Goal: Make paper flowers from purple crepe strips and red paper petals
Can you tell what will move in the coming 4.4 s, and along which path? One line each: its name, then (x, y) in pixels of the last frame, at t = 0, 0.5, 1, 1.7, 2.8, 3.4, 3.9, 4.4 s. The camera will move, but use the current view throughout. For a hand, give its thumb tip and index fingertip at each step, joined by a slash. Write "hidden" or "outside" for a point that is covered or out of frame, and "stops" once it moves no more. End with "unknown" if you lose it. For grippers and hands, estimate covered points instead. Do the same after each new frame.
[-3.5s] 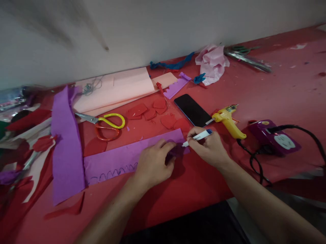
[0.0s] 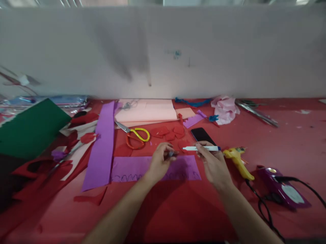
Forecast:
white marker pen: (202, 148) (190, 150) (187, 151) (185, 149) (162, 126) stops
purple crepe strip with drawn scallops: (148, 168) (148, 168) (148, 168) (148, 168) (148, 168) (156, 166) (156, 165) (162, 165)
left hand: (173, 157)/(173, 151) (173, 155)/(176, 152) (168, 155)/(175, 153) (167, 150)/(170, 143) (96, 183)/(101, 178) (134, 168)/(139, 164) (152, 155)/(157, 155) (160, 161)/(165, 159)
right hand: (196, 144)/(196, 145) (184, 147)/(185, 150) (178, 152)/(179, 151) (177, 147)/(176, 146) (212, 192)/(213, 200) (212, 190)/(211, 198) (213, 188)/(208, 183) (206, 175)/(198, 171)

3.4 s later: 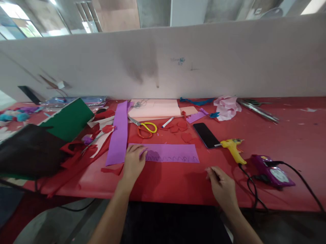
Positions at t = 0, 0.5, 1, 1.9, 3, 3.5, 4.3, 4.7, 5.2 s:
purple crepe strip with drawn scallops: (162, 152) (163, 153) (167, 153) (160, 154) (159, 152) (160, 153) (159, 158) (166, 168) (166, 168)
left hand: (145, 151)/(149, 149) (159, 143)/(163, 143) (166, 147)/(170, 147) (189, 150)/(187, 148) (179, 132)/(179, 134) (180, 133)/(180, 135) (173, 147)/(171, 133) (178, 141)/(176, 135) (176, 137)/(176, 138)
right hand: (208, 168)/(207, 176) (209, 168)/(205, 165) (204, 159)/(197, 157) (203, 159)/(197, 157) (182, 138)/(182, 141) (182, 138)/(182, 140) (188, 133)/(189, 137) (183, 136)/(182, 139) (180, 138)/(180, 140)

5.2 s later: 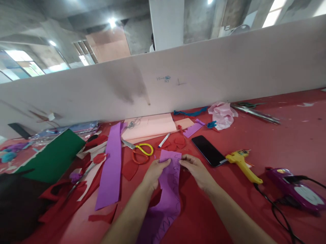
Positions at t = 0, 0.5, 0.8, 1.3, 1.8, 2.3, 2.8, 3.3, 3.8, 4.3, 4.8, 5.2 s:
purple crepe strip with drawn scallops: (168, 204) (167, 204) (168, 204) (168, 204) (158, 196) (138, 202) (154, 188) (164, 188) (168, 192) (168, 193) (174, 202) (170, 191)
left hand: (174, 160)/(174, 161) (173, 162)/(173, 159) (173, 162)/(173, 160) (173, 162)/(173, 160) (152, 156)/(153, 155) (125, 160)/(127, 158) (127, 158)/(126, 157) (133, 176)/(128, 174) (132, 184)/(125, 176) (132, 185)/(126, 177) (135, 181)/(132, 172) (136, 172)/(134, 166)
right hand: (178, 161)/(179, 163) (177, 162)/(178, 165) (177, 162)/(179, 165) (177, 161)/(178, 164) (157, 153)/(152, 151) (136, 149)/(134, 156) (178, 207)/(171, 181) (202, 192)/(197, 176) (205, 188)/(200, 174) (207, 186)/(202, 174) (213, 205)/(202, 186) (168, 164)/(164, 163)

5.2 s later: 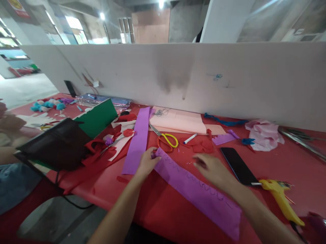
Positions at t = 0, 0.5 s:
purple crepe strip with drawn scallops: (192, 188) (184, 182)
right hand: (196, 163)/(191, 160) (162, 142)/(163, 139)

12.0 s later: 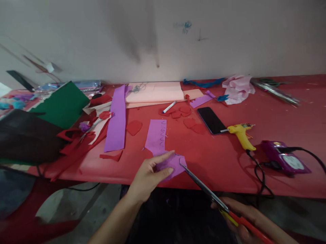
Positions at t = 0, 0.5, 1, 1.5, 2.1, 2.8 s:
purple crepe strip with drawn scallops: (156, 148) (159, 148) (162, 156) (158, 156) (160, 153) (160, 115)
scissors with yellow and red handles: (223, 207) (211, 172) (204, 151) (199, 137) (196, 136) (196, 136)
left hand: (174, 168)/(173, 151) (182, 165)/(174, 148) (177, 196)/(180, 175) (162, 216)/(175, 181) (150, 118)/(150, 117) (126, 113)/(125, 109)

